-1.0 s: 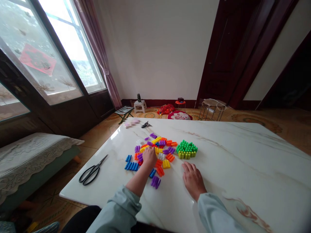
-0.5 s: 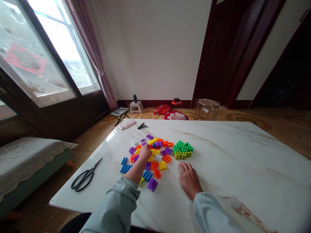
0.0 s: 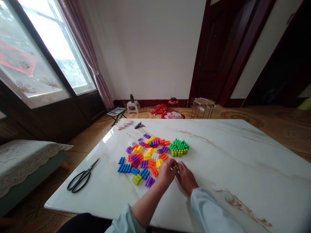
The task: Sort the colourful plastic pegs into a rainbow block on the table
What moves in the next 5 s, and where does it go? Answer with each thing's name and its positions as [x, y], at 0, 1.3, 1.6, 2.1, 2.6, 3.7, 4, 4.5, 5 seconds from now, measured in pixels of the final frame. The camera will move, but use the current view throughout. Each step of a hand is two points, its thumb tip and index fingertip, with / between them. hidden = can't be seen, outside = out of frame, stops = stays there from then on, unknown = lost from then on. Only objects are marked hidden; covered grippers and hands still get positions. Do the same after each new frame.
lime green peg piece: [174, 166] [186, 156] [184, 153] stops
purple three-peg block: [150, 182] [150, 182] [150, 182] [150, 182] [150, 182] [167, 174] [170, 175] [175, 172] [184, 166]
left hand: [175, 169]/[177, 166] [175, 180]/[175, 167] [175, 180]/[175, 167] [175, 181]/[177, 172] [152, 187]/[148, 172] [168, 177]/[166, 171] [170, 176]/[171, 174] [170, 178]/[170, 168] [171, 173]/[171, 163]
right hand: [176, 169]/[174, 166] [187, 158]/[187, 156] [187, 160]/[186, 157] [180, 171]/[177, 172] [180, 172]/[177, 172] [174, 174]/[173, 164] [175, 174]/[171, 170] [177, 172]/[174, 170] [186, 166]/[185, 164]

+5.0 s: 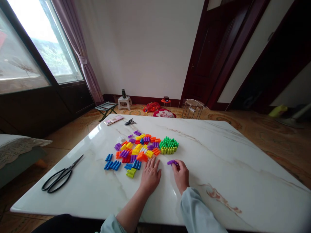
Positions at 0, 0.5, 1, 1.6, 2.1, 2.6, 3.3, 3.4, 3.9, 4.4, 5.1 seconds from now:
purple three-peg block: [172, 162] [179, 152] stops
purple three-peg block: [124, 154] [124, 154] [124, 154] [124, 154] [124, 154] [124, 154] [125, 152] [130, 151] [165, 170] [177, 159] [179, 152]
left hand: [159, 169]/[160, 160] [159, 170]/[160, 160] [159, 170]/[160, 160] [159, 169]/[160, 160] [159, 169]/[160, 160] [157, 174]/[161, 169] [128, 153]/[128, 148] [135, 153]/[133, 149] [163, 168]/[164, 168] [158, 172]/[160, 167] [158, 172]/[160, 167]
right hand: [174, 163]/[173, 161] [180, 152]/[179, 151] [179, 149]/[179, 149] [167, 171]/[165, 172] [168, 172]/[165, 172] [167, 172]/[165, 172] [167, 172]/[165, 172] [166, 171]/[165, 172] [166, 170]/[165, 169] [177, 161]/[178, 159] [179, 154]/[179, 148]

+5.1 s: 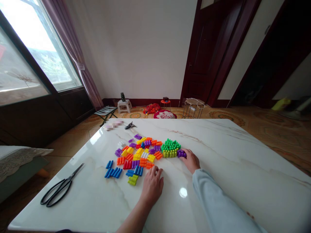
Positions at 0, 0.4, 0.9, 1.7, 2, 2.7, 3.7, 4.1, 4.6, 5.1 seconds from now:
purple peg block: [119, 153] [119, 153] [119, 153] [116, 151] [128, 150] [138, 145] [154, 173] [154, 173] [154, 173] [155, 176]
purple peg block: [133, 145] [133, 145] [133, 145] [133, 145] [133, 145] [141, 144] [158, 167] [158, 167] [158, 167] [163, 170]
left hand: [161, 178]/[163, 172] [161, 178]/[164, 172] [156, 176]/[162, 174] [118, 152]/[120, 148] [130, 144]/[129, 146] [137, 146]/[140, 143] [157, 171]/[156, 169] [157, 171]/[156, 169] [158, 171]/[157, 169] [160, 173]/[160, 168]
right hand: [182, 157]/[181, 150] [182, 157]/[185, 150] [171, 171]/[170, 173] [171, 171]/[170, 173] [171, 171]/[170, 173] [171, 171]/[170, 172] [184, 160]/[187, 152] [181, 155]/[180, 149] [184, 156]/[184, 150] [164, 172]/[164, 167]

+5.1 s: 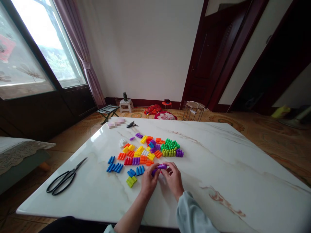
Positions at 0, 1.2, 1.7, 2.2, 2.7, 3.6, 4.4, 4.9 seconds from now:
purple peg block: [155, 172] [158, 176] [158, 176] [158, 175] [156, 173] [187, 163] stops
purple peg block: [162, 167] [174, 165] [189, 152] [182, 150] stops
left hand: [159, 170]/[160, 165] [163, 176]/[165, 172] [163, 175]/[164, 175] [163, 174]/[164, 175] [154, 167]/[158, 164] [160, 169]/[162, 170] [160, 169]/[162, 172] [161, 169]/[162, 172]
right hand: [163, 168]/[163, 164] [173, 166]/[174, 163] [190, 153]/[189, 151] [185, 149]/[182, 148] [164, 170]/[164, 166] [185, 162]/[186, 161] [182, 154]/[183, 152] [188, 156]/[188, 155]

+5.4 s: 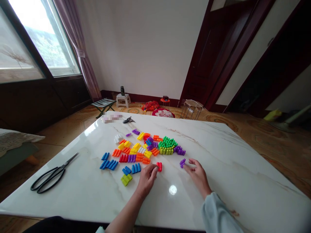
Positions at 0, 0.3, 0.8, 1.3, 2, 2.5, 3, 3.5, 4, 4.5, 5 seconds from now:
purple peg block: [183, 163] [177, 159] [175, 156] [177, 161] [177, 155] [176, 153] stops
purple three-peg block: [136, 132] [136, 132] [136, 132] [136, 132] [136, 132] [136, 132] [136, 132] [136, 132] [138, 133] [144, 142] [152, 162]
left hand: [157, 168]/[159, 171] [157, 167]/[158, 171] [157, 167]/[158, 171] [158, 167]/[158, 171] [158, 167]/[158, 172] [157, 168]/[158, 171] [158, 173]/[162, 172] [136, 133]/[134, 126] [138, 134]/[137, 133] [143, 144]/[143, 143] [154, 162]/[153, 157]
right hand: [186, 165]/[189, 159] [180, 163]/[180, 160] [176, 159]/[177, 158] [176, 165]/[181, 158] [177, 161]/[177, 158] [174, 163]/[174, 157] [170, 172]/[168, 164] stops

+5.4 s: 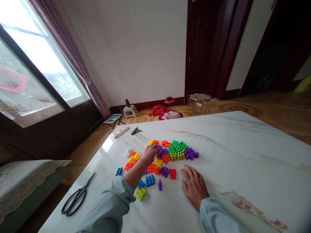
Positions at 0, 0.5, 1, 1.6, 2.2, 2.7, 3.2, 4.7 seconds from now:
bunch of purple peg blocks: [163, 153] [163, 153] [164, 152] [164, 152] [163, 155] [163, 155] hidden [166, 196]
left hand: [155, 153]/[162, 150] [153, 154]/[156, 146] [160, 157]/[166, 148] [163, 157]/[166, 148] [161, 158]/[165, 154] [162, 160]/[166, 151] [161, 158]/[164, 154] [162, 196]/[167, 187]
right hand: [184, 179]/[182, 170] [184, 179]/[181, 170] [184, 180]/[181, 171] [184, 180]/[182, 170] [184, 180]/[181, 170] [184, 180]/[181, 170] [184, 180]/[182, 171] [181, 182]/[174, 177]

